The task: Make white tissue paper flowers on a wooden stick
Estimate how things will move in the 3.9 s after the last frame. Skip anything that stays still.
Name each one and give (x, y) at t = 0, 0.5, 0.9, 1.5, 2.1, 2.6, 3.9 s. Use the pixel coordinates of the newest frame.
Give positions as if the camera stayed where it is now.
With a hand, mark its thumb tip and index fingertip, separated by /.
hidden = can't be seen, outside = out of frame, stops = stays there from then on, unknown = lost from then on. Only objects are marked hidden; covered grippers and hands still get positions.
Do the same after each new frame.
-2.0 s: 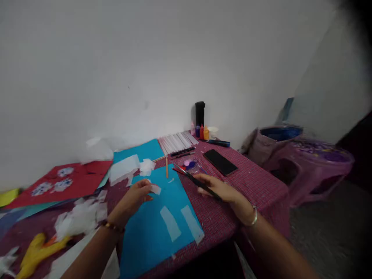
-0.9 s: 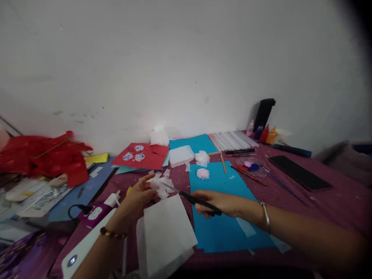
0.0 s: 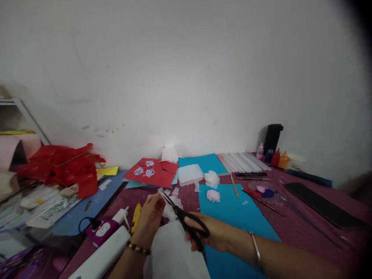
black-handled scissors: (181, 215) (193, 211) (197, 207) (235, 204) (346, 234) (356, 233) (255, 238)
white tissue strip: (170, 194) (172, 191) (178, 190) hidden hidden hidden hidden
white tissue strip: (264, 257) (264, 257) (264, 257) (264, 257) (264, 257) (267, 257) (185, 194)
right hand: (186, 217)/(185, 226) (199, 214)/(195, 221) (199, 210)/(197, 217) (247, 211)/(238, 218) outside/(353, 253) outside/(361, 253) (273, 257)/(249, 243)

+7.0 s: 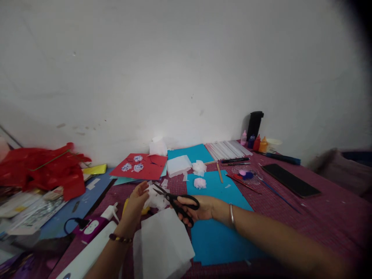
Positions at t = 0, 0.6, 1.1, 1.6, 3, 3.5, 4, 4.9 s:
black-handled scissors: (172, 199) (198, 203) (257, 185) (301, 202) (172, 208) (163, 202) (164, 204) (163, 197)
white tissue strip: (277, 244) (277, 244) (277, 244) (285, 237) (156, 193) (143, 199) (141, 197) (147, 189)
right hand: (178, 198)/(177, 212) (205, 206)/(202, 211) (280, 196)/(257, 198) (322, 213)/(296, 211) (176, 218)/(174, 216) (164, 208)/(171, 210) (165, 209)/(168, 211) (166, 198)/(169, 206)

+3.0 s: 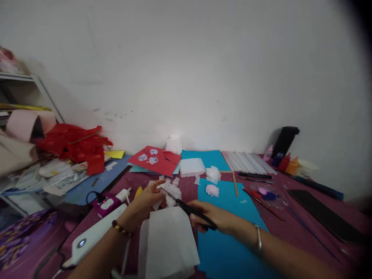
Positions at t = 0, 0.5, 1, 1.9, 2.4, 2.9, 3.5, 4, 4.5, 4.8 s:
black-handled scissors: (186, 208) (176, 199) (176, 201) (176, 194) (183, 185) (213, 173) (247, 210) (253, 210) (248, 207) (235, 201)
white tissue strip: (170, 188) (157, 192) (155, 188) (161, 182) (171, 176) hidden hidden hidden hidden hidden
small white tissue piece: (197, 179) (197, 179) (197, 179) (197, 179) (197, 179) (197, 179) (198, 174) (201, 166) (207, 173) (203, 179)
left hand: (167, 197)/(167, 182) (160, 193)/(158, 193) (155, 188)/(151, 190) (162, 184)/(159, 184) (167, 181)/(170, 169) (165, 179)/(167, 177) (200, 180)/(201, 179) (203, 166)/(199, 165) (204, 172)/(206, 167) (190, 166)/(203, 169)
right hand: (190, 220)/(186, 216) (178, 206)/(183, 210) (178, 207)/(179, 210) (179, 197)/(180, 204) (191, 182)/(183, 193) (225, 174)/(211, 181) (262, 214)/(250, 222) (268, 214)/(255, 221) (266, 213)/(247, 219) (248, 204)/(232, 210)

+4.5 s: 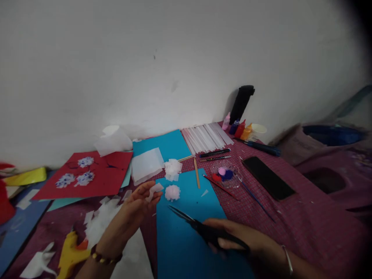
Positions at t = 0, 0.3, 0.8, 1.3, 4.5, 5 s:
black-handled scissors: (205, 230) (188, 235) (185, 225) (183, 222) (225, 217) (224, 212)
small white tissue piece: (155, 191) (150, 204) (146, 207) (152, 206) hidden hidden
white tissue sheet: (134, 260) (134, 260) (134, 260) (134, 260) (102, 220) (143, 155)
left hand: (147, 198)/(152, 183) (126, 193)/(146, 191) (145, 204)/(147, 196) (153, 208)/(154, 196) (85, 226)/(84, 213) (141, 138)/(141, 138)
right hand: (223, 249)/(205, 241) (200, 255)/(187, 240) (192, 244)/(183, 229) (189, 236)/(183, 228) (236, 226)/(227, 236) (236, 221)/(220, 211)

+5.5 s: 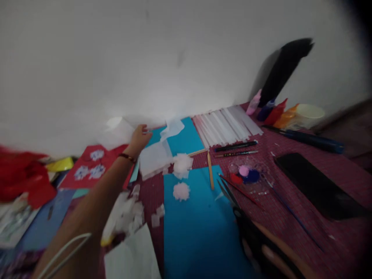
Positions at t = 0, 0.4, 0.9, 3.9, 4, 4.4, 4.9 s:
black-handled scissors: (246, 229) (246, 231) (245, 248) (229, 209) (230, 210) (232, 208) (234, 212)
white tissue sheet: (133, 256) (133, 256) (117, 272) hidden hidden hidden hidden
tiny white tissue scrap: hidden hidden hidden (160, 161) (160, 161) (169, 160) (170, 162)

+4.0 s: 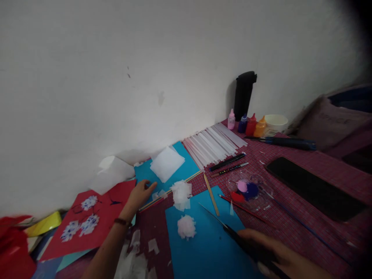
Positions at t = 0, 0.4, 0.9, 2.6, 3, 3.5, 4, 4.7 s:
black-handled scissors: (241, 241) (241, 238) (245, 243) (296, 271) (311, 243) stops
white tissue sheet: hidden hidden hidden outside outside (164, 234) (177, 251) (177, 229)
tiny white tissue scrap: (159, 195) (168, 193) (169, 196) hidden hidden hidden hidden hidden
left hand: (156, 183)/(152, 184) (166, 193)/(163, 195) (166, 200)/(167, 195) outside outside (157, 269)/(162, 242) (158, 264)/(161, 273) (172, 235)/(170, 249)
right hand: (258, 264)/(236, 237) (257, 262)/(234, 234) (257, 265)/(235, 239) outside/(297, 273) outside (147, 270)/(157, 256) (140, 263)/(154, 241) (152, 233)/(161, 224)

